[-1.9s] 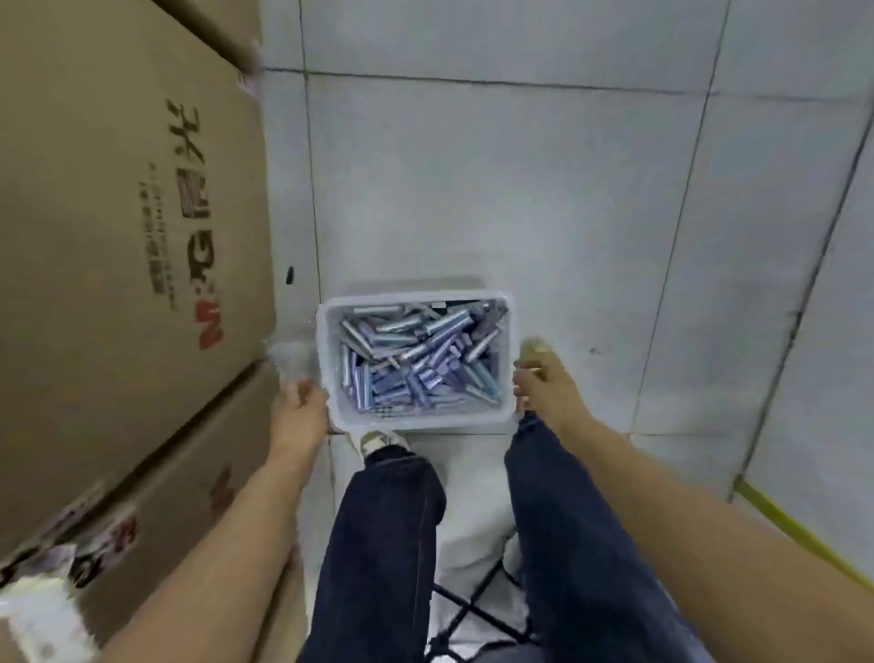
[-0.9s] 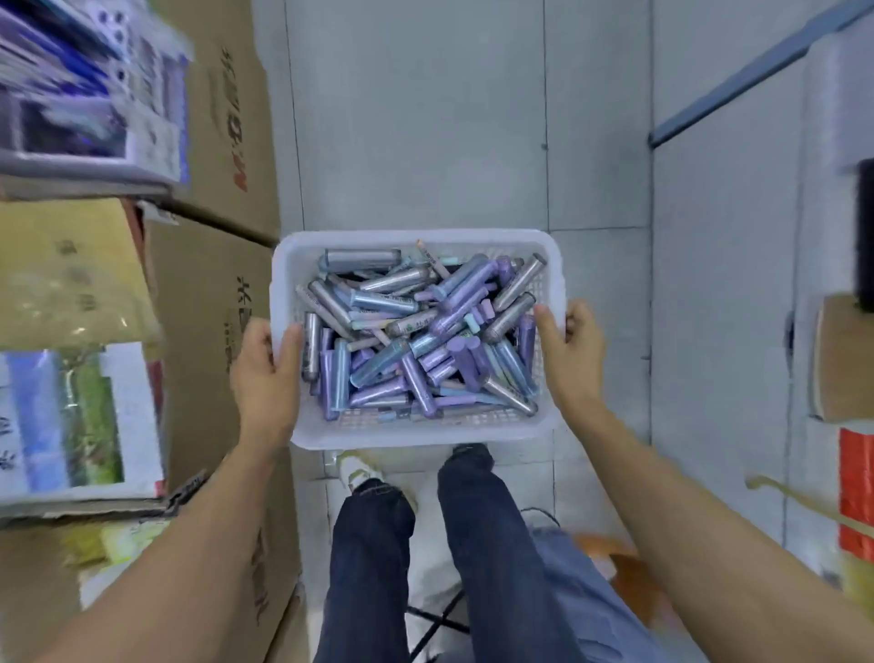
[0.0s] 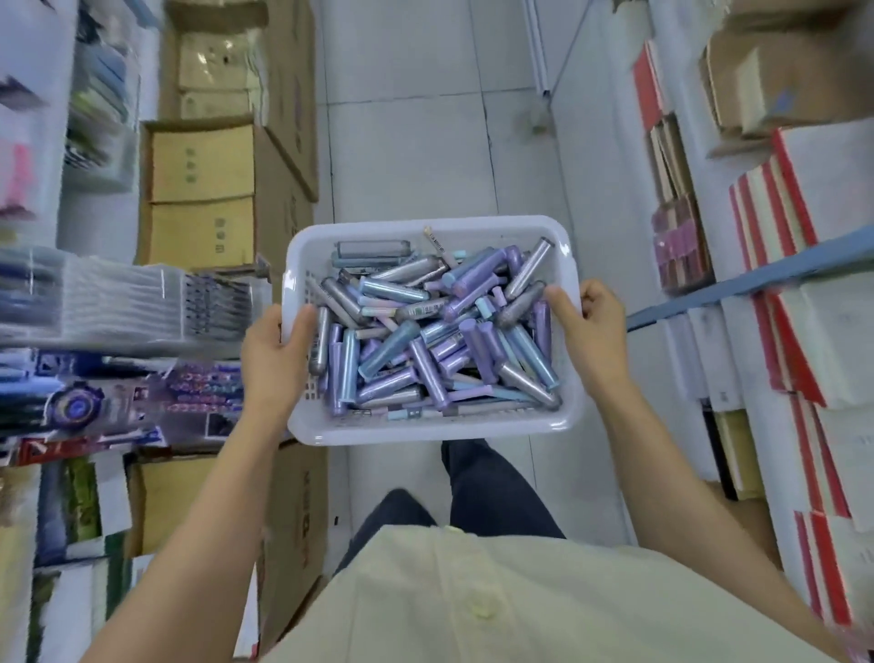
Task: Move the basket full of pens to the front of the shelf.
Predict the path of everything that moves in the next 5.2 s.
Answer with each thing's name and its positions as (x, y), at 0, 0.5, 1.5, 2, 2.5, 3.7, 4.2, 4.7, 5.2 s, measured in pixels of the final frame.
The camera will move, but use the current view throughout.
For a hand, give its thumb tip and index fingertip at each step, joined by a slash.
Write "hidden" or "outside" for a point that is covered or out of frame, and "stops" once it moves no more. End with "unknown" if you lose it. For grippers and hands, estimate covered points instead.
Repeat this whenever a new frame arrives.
white plastic basket of pens: (432, 331) (399, 32) outside outside outside outside outside outside outside
left hand: (311, 306)/(300, 343) outside/(280, 32) outside outside outside outside outside outside outside
right hand: (550, 288)/(567, 308) outside outside outside outside outside outside outside outside

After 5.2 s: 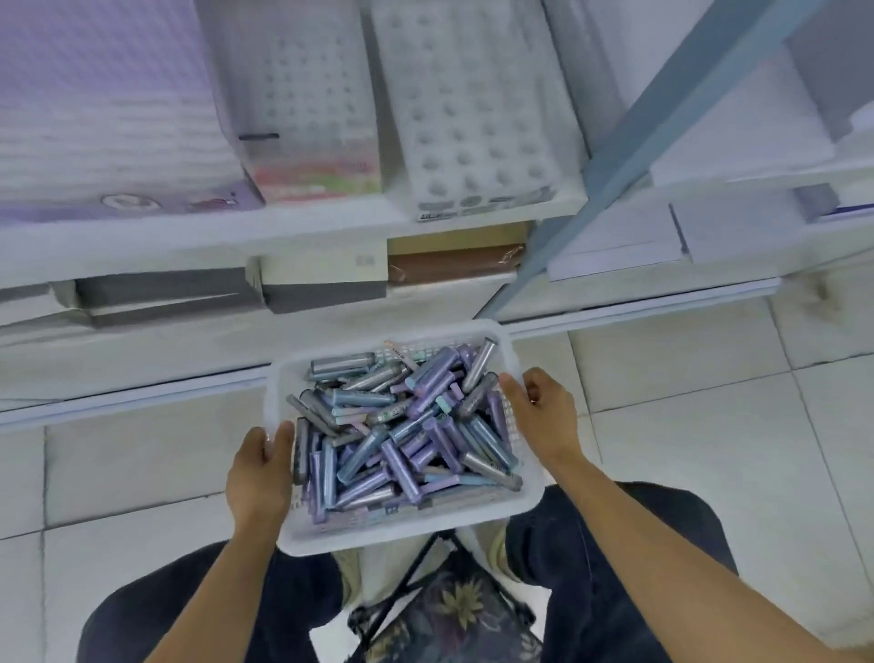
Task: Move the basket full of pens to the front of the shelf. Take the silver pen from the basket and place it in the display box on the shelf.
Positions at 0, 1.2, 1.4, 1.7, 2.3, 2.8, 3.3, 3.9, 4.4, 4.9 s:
white plastic basket of pens: (403, 436) (380, 421) stops
silver pen tube: (475, 396) (475, 396) (475, 396) (475, 396) (434, 402) (409, 405) (397, 401) (378, 395) (351, 412) (342, 399)
blue pen tube: hidden hidden hidden hidden hidden hidden (422, 378) (403, 366) (384, 310) (392, 274)
blue pen tube: (362, 454) (362, 454) (372, 404) (365, 403) (380, 417) (373, 418) (368, 412) (353, 381) (323, 363) (293, 331)
purple pen tube: hidden hidden hidden hidden (388, 400) (374, 408) (368, 403) (350, 368) (318, 327) (274, 282)
purple pen tube: hidden hidden hidden hidden (400, 397) (384, 408) (378, 403) (359, 369) (331, 335) (301, 292)
left hand: (280, 423)/(275, 460) (370, 417)/(365, 400) (377, 415)/(368, 396) (365, 404)/(365, 397) (404, 414)/(402, 423) (393, 422)/(389, 434) (388, 414)/(383, 424) (375, 372)/(376, 371) (356, 330)/(350, 339) (344, 289)/(347, 292)
right hand: (505, 376)/(527, 404) (405, 388)/(415, 386) (392, 421)/(401, 395) (404, 406)/(408, 397) (381, 402)/(381, 392) (425, 413)/(433, 395) (415, 384)/(415, 369) (376, 357)/(378, 360) (361, 291)/(356, 295) (417, 264)/(383, 236)

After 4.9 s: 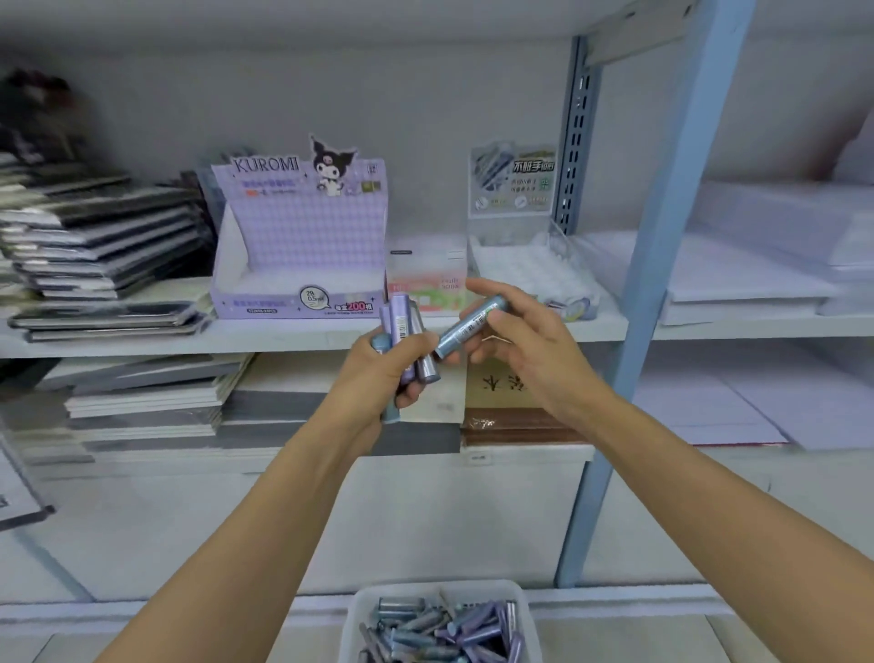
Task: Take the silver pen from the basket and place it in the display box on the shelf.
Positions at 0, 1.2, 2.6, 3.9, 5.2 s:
silver pen tube: (422, 344) (431, 225) (515, 189) (502, 224) (502, 224)
blue pen tube: (470, 327) (483, 234) (483, 224) stops
blue pen tube: (385, 372) (395, 228) (421, 224) (427, 227) (420, 217)
purple pen tube: (386, 321) (402, 189) (433, 185) (440, 189) (515, 191)
purple pen tube: (402, 335) (416, 217) (444, 216) (465, 211) (440, 209)
left hand: (433, 335)/(433, 346) (440, 218)/(433, 218) (466, 201)/(446, 234) (474, 216)/(464, 227) (447, 205)/(462, 205)
right hand: (489, 311)/(466, 290) (477, 218)/(487, 220) (533, 172)/(524, 158) (499, 169)/(483, 169) (524, 177)/(518, 167)

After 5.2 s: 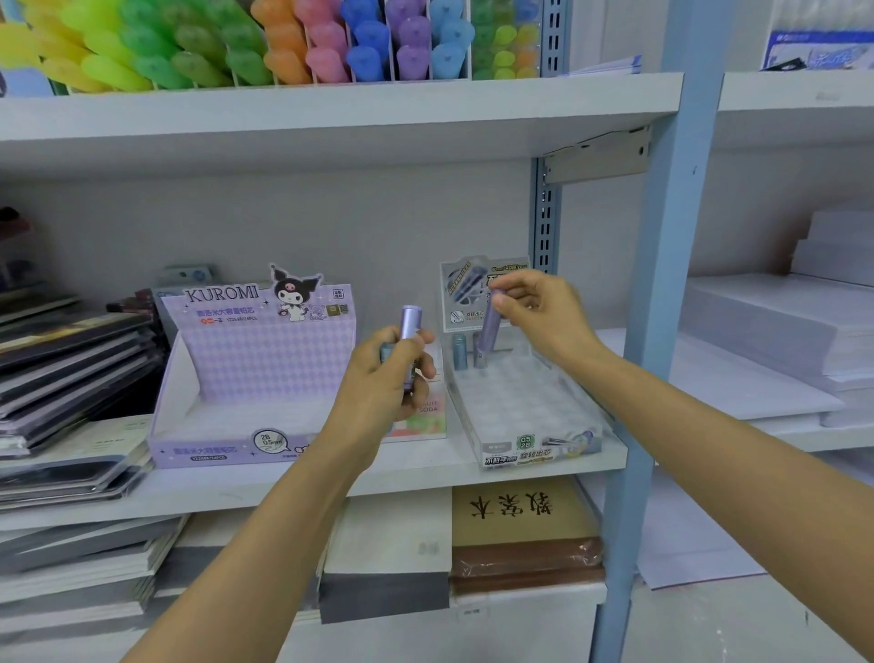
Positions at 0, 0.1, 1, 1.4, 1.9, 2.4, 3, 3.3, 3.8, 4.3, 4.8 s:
blue pen tube: (388, 353) (390, 354) (396, 363) (395, 359) (377, 347) (406, 354) (398, 387) (405, 376) (426, 368) (427, 371) (444, 371)
purple pen tube: (490, 323) (500, 326) (497, 347) (499, 350) (499, 350) (499, 350) (499, 350) (499, 350) (499, 350) (499, 350) hidden
purple pen tube: (410, 342) (418, 335) (434, 342) (442, 339) (441, 321) (463, 350) (479, 317) (503, 337) (505, 345) (503, 359) (503, 359)
left hand: (417, 337)/(434, 336) (425, 335)/(440, 334) (445, 348)/(435, 343) (445, 346)/(445, 343) (433, 327)/(427, 316) (464, 343)/(465, 342) (400, 342)/(421, 358) (409, 333)/(422, 348) (439, 362)/(454, 344) (442, 368)/(441, 351) (452, 363)/(456, 353)
right hand: (498, 297)/(491, 285) (505, 305)/(498, 294) (495, 329)/(491, 324) (486, 299)/(473, 287) (473, 330)/(468, 318) (459, 310)/(439, 311) (491, 295)/(480, 287) (509, 319)/(498, 310) (514, 324)/(497, 315) (510, 335)/(504, 317) (461, 324)/(444, 313)

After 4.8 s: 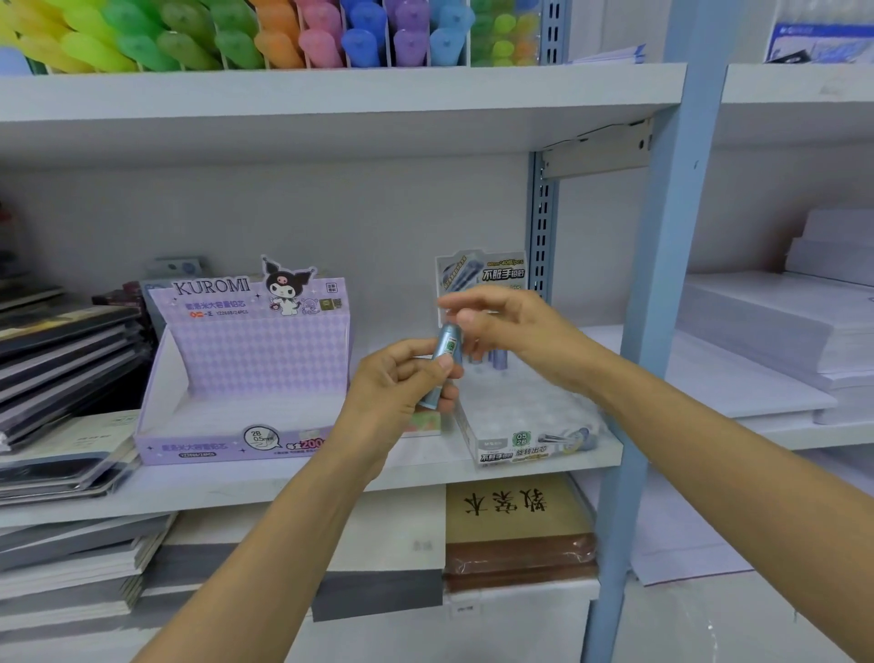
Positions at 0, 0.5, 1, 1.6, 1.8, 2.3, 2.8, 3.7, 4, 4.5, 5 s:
blue pen tube: (440, 366) (465, 335) (476, 342) (456, 353) stops
left hand: (448, 359)/(452, 348) (444, 351)/(457, 351) (485, 449)/(489, 416) (475, 451)/(484, 416) (473, 455)/(483, 410) outside outside outside outside outside outside
right hand: (457, 319)/(440, 308) (479, 317)/(464, 294) (486, 334)/(481, 316) (459, 347)/(456, 338) (463, 336)/(457, 323) outside outside outside outside outside outside

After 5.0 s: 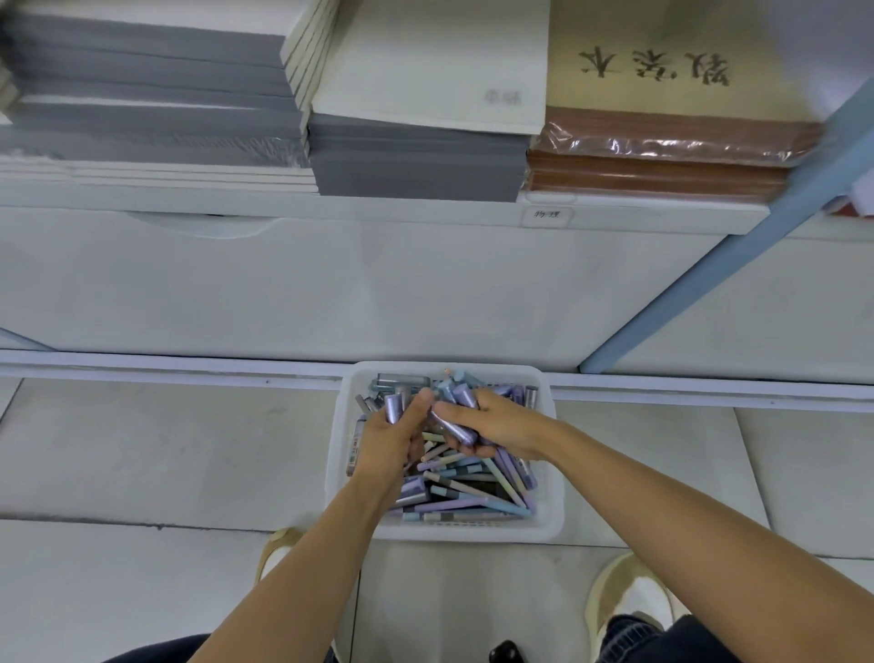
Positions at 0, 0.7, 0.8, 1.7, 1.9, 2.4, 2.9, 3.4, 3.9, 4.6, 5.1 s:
purple pen tube: (466, 398) (492, 304) (512, 282) hidden hidden hidden hidden outside outside hidden hidden
blue pen tube: (447, 394) (452, 319) (466, 305) outside hidden hidden hidden hidden hidden hidden outside
bunch of purple and silver pen tubes: (397, 407) (375, 317) (381, 288) outside hidden hidden hidden hidden hidden hidden hidden
left hand: (427, 394)/(425, 423) (402, 290)/(410, 311) (412, 258)/(408, 288) outside unknown
right hand: (430, 403)/(446, 433) (440, 319)/(435, 336) (450, 302)/(447, 328) unknown

